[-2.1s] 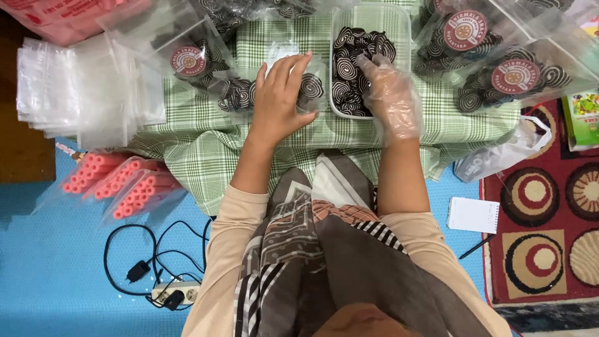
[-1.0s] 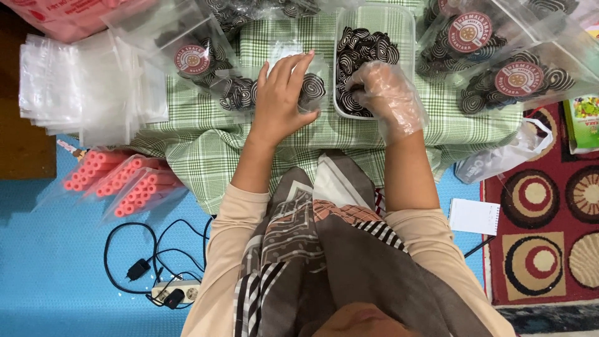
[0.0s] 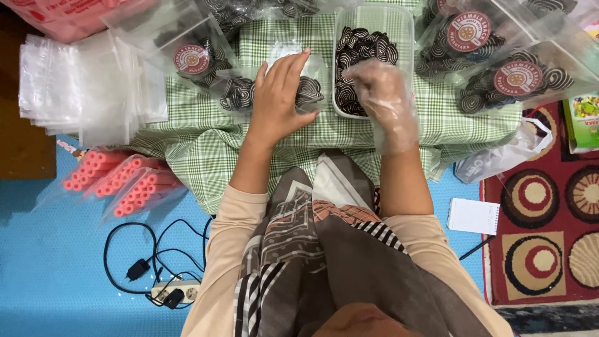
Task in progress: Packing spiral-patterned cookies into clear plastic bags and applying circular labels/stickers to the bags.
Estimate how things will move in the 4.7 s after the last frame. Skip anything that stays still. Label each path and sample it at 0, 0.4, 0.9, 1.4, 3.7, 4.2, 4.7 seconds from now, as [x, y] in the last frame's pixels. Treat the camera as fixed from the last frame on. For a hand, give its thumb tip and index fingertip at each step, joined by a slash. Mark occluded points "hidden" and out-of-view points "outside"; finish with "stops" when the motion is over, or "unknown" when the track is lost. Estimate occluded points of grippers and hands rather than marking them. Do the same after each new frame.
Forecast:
clear zip bag of spiral cookies: [256, 92] [257, 91] [256, 92] [256, 93] [275, 72] [298, 70] [313, 71]
clear plastic cookie container: [373, 62] [373, 62] [373, 62] [373, 62] [383, 17] [389, 14] [389, 14]
left hand: [320, 113]/[306, 53] [321, 113]/[309, 53] [319, 113]/[308, 54] [320, 113]/[309, 53] [300, 79]/[241, 37] [325, 89]/[262, 38] [316, 116]/[300, 63]
right hand: [353, 74]/[344, 78] [361, 99]/[340, 85] [353, 92]/[348, 89] [357, 78]/[360, 69] [368, 49]/[365, 48] [297, 123]/[312, 71] [321, 101]/[321, 99]

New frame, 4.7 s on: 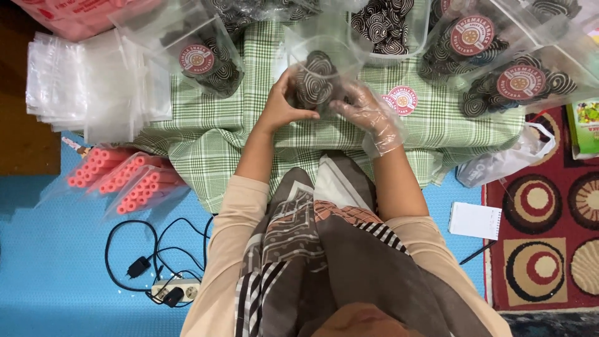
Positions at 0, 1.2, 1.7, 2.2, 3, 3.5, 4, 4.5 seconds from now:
clear zip bag of spiral cookies: [317, 73] [318, 53] [336, 53] [348, 53] stops
round red label: [384, 109] [384, 109] hidden hidden [387, 107] [386, 108] [388, 108] [366, 100]
small clear plastic sleeve: hidden hidden hidden hidden [282, 69] [269, 75] [311, 105] [312, 115]
left hand: [320, 118]/[305, 65] [333, 100]/[302, 53] [342, 102]/[324, 60] [330, 92]/[319, 51] [282, 75]/[275, 67] [259, 69]/[250, 52] [312, 101]/[314, 90] [316, 111]/[316, 103]
right hand: [325, 103]/[325, 101] [320, 103]/[339, 71] [321, 105]/[338, 76] [341, 90]/[356, 80] [383, 115]/[393, 90] [386, 116]/[386, 94] [376, 119]/[387, 99] [367, 99]/[371, 96]

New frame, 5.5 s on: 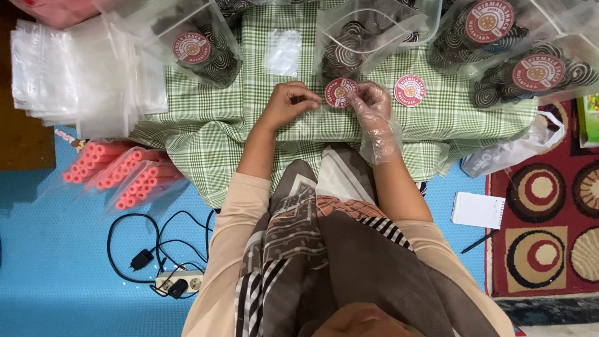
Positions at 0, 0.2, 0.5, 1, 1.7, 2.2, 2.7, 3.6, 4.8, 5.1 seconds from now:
round red label: [342, 93] [349, 91] [334, 95] [337, 100] [328, 111] [326, 104] [323, 103] [317, 102] [312, 103] [312, 103]
left hand: [321, 105]/[319, 99] [322, 109]/[319, 100] [322, 112]/[321, 98] [323, 113]/[321, 98] [323, 116]/[323, 97] [318, 106]/[318, 94] [316, 100]/[319, 80] stops
right hand: [345, 93]/[354, 90] [351, 90]/[360, 88] [344, 98]/[352, 97] [346, 100]/[351, 97] [331, 112]/[336, 109] [333, 108]/[336, 106] [328, 105]/[339, 100] [328, 99]/[333, 90] [321, 102]/[328, 91] [320, 100]/[328, 90]

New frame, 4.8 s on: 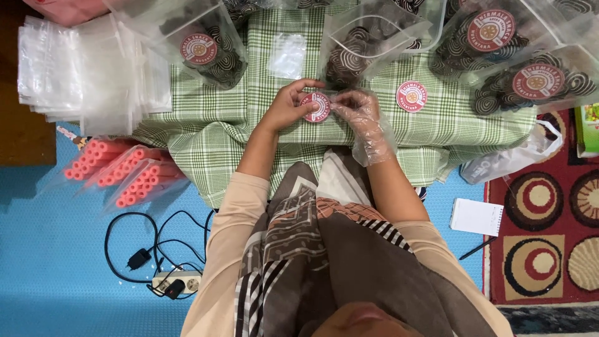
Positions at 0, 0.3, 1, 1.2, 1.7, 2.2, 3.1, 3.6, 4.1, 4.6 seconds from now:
round red label: [314, 107] [315, 107] [314, 105] [314, 105] [317, 100] [319, 101] [326, 102] [325, 100] [330, 95] [333, 107]
small clear plastic sleeve: [319, 105] [319, 105] [321, 103] [320, 104] [320, 101] [322, 102] [328, 102] [327, 100] [332, 97] [333, 107]
left hand: [320, 108]/[324, 82] [320, 109]/[325, 83] [321, 107]/[324, 82] [320, 106]/[322, 81] [314, 93]/[315, 81] [309, 88]/[311, 91] [317, 103]/[316, 94] [316, 100]/[316, 91] [319, 106]/[319, 97] [324, 116]/[325, 104]
right hand: [323, 105]/[330, 95] [322, 104]/[330, 94] [328, 102]/[337, 93] [337, 97]/[343, 93] [327, 105]/[335, 102] [332, 101]/[338, 100] [341, 96]/[344, 100] [329, 106]/[340, 98] [342, 93]/[345, 99] [329, 107]/[341, 99]

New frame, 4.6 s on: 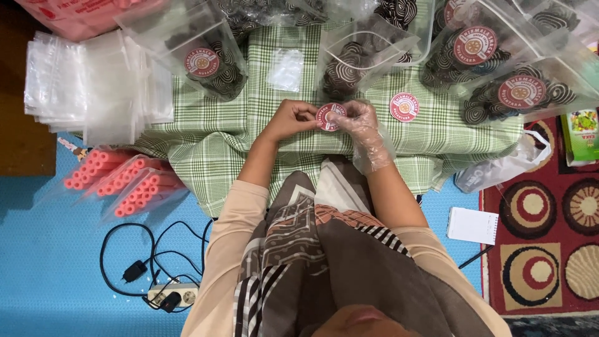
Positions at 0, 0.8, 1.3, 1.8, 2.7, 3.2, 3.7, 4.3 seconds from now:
round red label: [330, 117] [327, 122] [323, 129] [320, 125] [324, 116] [321, 108] [324, 109] [323, 104]
small clear plastic sleeve: [330, 117] [328, 119] [324, 127] [321, 125] [325, 116] [323, 110] stops
left hand: [322, 125]/[323, 115] [317, 115]/[318, 115] [322, 119]/[322, 118] [321, 115]/[321, 115] [318, 113]/[318, 113] [315, 104]/[313, 105] [321, 118]/[317, 113] [319, 115]/[317, 106]
right hand: [326, 117]/[338, 109] [332, 109]/[334, 116] [324, 115]/[327, 120] [324, 117]/[330, 117] [334, 106]/[339, 109] [331, 109]/[337, 111] [326, 116]/[338, 113] [328, 119]/[336, 114]

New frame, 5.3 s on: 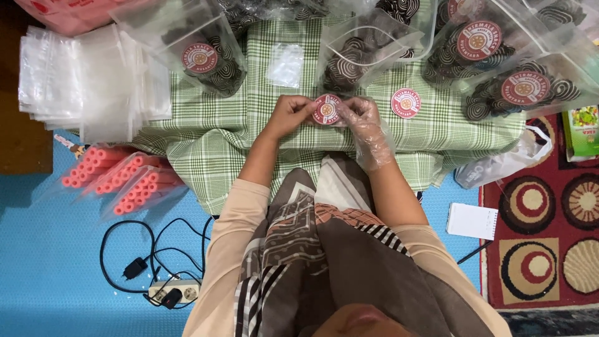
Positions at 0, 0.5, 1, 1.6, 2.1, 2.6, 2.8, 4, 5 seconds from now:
round red label: [327, 109] [323, 108] [323, 115] [322, 115] [320, 109] [325, 104] [326, 105] [345, 122] [329, 123]
small clear plastic sleeve: [328, 109] [325, 108] [325, 114] [327, 113] [322, 109] [326, 105] [327, 106] [345, 122] [330, 124]
left hand: [318, 106]/[318, 110] [309, 99]/[314, 106] [316, 107]/[317, 106] [314, 103]/[315, 102] [309, 96]/[311, 97] [324, 117]/[320, 108] [323, 117]/[318, 110] [331, 124]/[330, 120] [319, 105]/[319, 104]
right hand: [333, 104]/[337, 107] [338, 103]/[338, 106] [327, 110]/[331, 107] [345, 95]/[348, 104] [328, 110]/[333, 110] [331, 108]/[338, 106] [325, 118]/[336, 112] [359, 109]/[364, 108] [333, 134]/[340, 136]

